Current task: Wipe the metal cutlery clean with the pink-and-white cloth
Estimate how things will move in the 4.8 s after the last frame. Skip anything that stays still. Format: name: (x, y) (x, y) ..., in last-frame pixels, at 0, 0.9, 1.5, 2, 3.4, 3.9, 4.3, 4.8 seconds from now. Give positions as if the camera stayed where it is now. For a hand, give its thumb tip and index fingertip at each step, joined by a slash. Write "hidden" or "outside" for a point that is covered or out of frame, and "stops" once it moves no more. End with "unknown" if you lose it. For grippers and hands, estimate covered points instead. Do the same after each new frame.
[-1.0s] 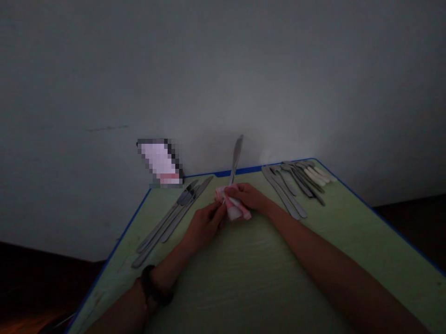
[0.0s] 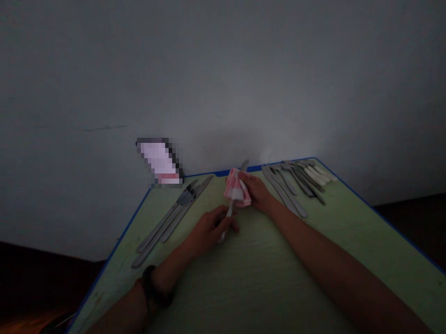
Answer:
pink-and-white cloth: (236, 188) (245, 181) (246, 188) (225, 194) (227, 199) (225, 194) (239, 188) (231, 193)
metal table knife: (233, 201) (238, 200) (240, 198) (227, 190) (234, 177) (234, 182) (240, 194) (235, 194)
left hand: (234, 219)/(235, 225) (233, 218)/(231, 232) (236, 215)/(237, 218) (226, 208)/(222, 201) (229, 209)/(228, 221) (227, 208)/(225, 220) (233, 219)/(226, 232) (231, 213)/(230, 215)
right hand: (240, 174)/(237, 181) (253, 164)/(247, 167) (247, 167)/(242, 176) (228, 177)/(219, 188) (230, 180)/(223, 186) (230, 178)/(220, 193) (246, 172)/(235, 184) (239, 175)/(232, 185)

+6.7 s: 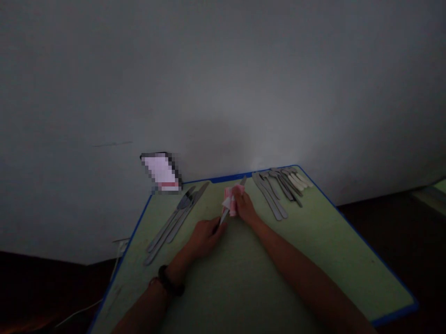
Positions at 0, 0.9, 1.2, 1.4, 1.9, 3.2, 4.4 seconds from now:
pink-and-white cloth: hidden (245, 192) (227, 205) (230, 208) (229, 220) (229, 218) (234, 220)
metal table knife: (229, 206) (213, 197) (213, 200) (223, 203) (213, 214) (242, 191) (256, 192)
left hand: (227, 225)/(222, 233) (214, 222)/(206, 240) (215, 217)/(211, 237) (221, 221)/(218, 243) (220, 220)/(217, 241) (223, 220)/(220, 206) (220, 217)/(223, 212)

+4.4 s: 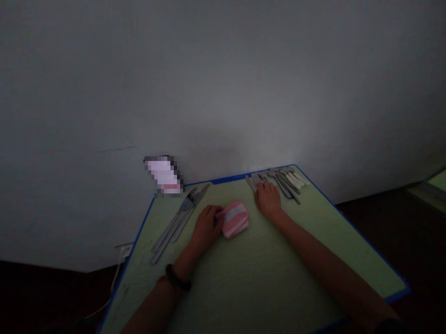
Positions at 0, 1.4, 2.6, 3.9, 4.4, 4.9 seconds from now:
pink-and-white cloth: (235, 219) (230, 209) (237, 197) (236, 196) (239, 192) (244, 193)
metal table knife: (192, 212) (202, 216) (209, 219) (205, 221) (204, 225) (211, 229)
left hand: (222, 216)/(224, 211) (212, 228)/(212, 214) (205, 228)/(206, 220) (206, 224)/(206, 216) (200, 237)/(200, 234) (205, 239)/(205, 238)
right hand: (257, 192)/(258, 188) (237, 213)/(235, 199) (246, 193)/(241, 195) (238, 195)/(239, 195) (242, 191)/(241, 188) (245, 190)/(244, 192)

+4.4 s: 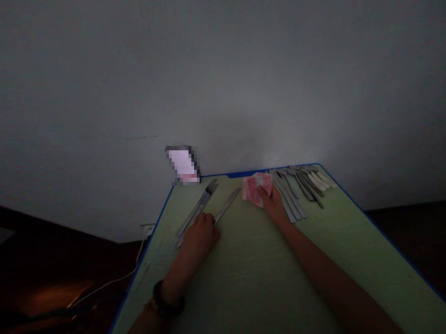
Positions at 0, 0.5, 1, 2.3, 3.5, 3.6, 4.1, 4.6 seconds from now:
pink-and-white cloth: (256, 188) (262, 189) (264, 187) (242, 195) (238, 195) (236, 197) (243, 192) (233, 201)
metal table knife: (219, 217) (225, 222) (222, 212) (235, 207) (239, 198) (238, 197) (244, 196) (244, 189)
left hand: (215, 229)/(214, 226) (219, 232)/(219, 230) (222, 217)/(224, 214) (235, 219)/(235, 225) (233, 214)/(236, 219) (234, 213)/(235, 220) (236, 221)/(240, 225) (234, 215)/(233, 228)
right hand: (260, 188)/(259, 184) (263, 187)/(261, 189) (269, 184)/(264, 186) (249, 196)/(245, 190) (245, 187)/(241, 193) (239, 194)/(238, 199) (248, 187)/(246, 189) (232, 203)/(233, 202)

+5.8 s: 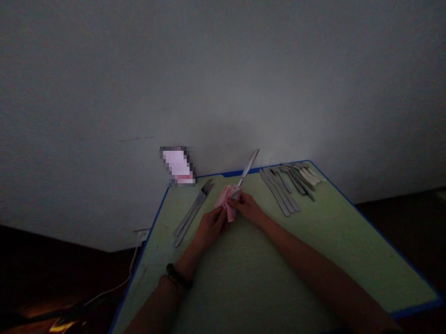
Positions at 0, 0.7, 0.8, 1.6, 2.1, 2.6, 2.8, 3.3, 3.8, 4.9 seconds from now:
pink-and-white cloth: (227, 200) (233, 195) (238, 191) (245, 187) (238, 190) (235, 194) (235, 194) (239, 191) (230, 198) (236, 192)
metal table knife: (239, 185) (237, 194) (238, 198) (238, 202) (237, 198) (236, 198) (235, 198) (237, 200) (231, 197) (231, 194)
right hand: (229, 202)/(229, 203) (236, 193)/(235, 196) (242, 186)/(240, 189) (250, 181)/(247, 181) (244, 185)/(241, 187) (238, 192)/(235, 193) (238, 191)/(236, 193) (243, 185)/(241, 187) (233, 196)/(233, 204) (243, 187)/(242, 187)

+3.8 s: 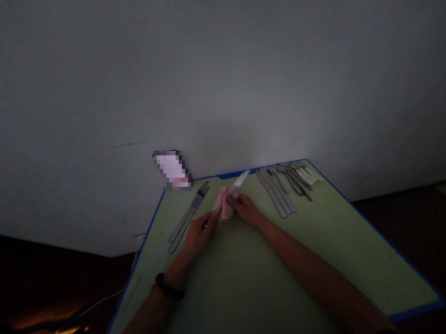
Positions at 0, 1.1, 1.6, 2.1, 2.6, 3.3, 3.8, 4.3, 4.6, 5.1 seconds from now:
pink-and-white cloth: (225, 201) (231, 195) (224, 196) (227, 199) (227, 196) (233, 188) (231, 192) (242, 187) (239, 188) (236, 190)
metal table knife: (226, 199) (226, 197) (223, 197) (224, 199) (226, 197) (227, 197) (230, 198) (236, 200) (235, 202) (233, 203)
left hand: (217, 216)/(216, 228) (220, 215)/(219, 226) (219, 214)/(219, 225) (220, 215)/(219, 226) (219, 214)/(220, 223) (220, 215)/(220, 225) (221, 215)/(221, 226) (223, 220)/(226, 217) (223, 221)/(227, 221) (222, 219)/(226, 225)
right hand: (228, 199)/(229, 207) (238, 190)/(237, 189) (231, 202)/(230, 189) (230, 201)/(233, 192) (230, 200)/(229, 198) (236, 194)/(236, 194) (236, 194)/(237, 195) (243, 191)/(246, 192) (244, 184)/(242, 188) (241, 185)/(239, 190)

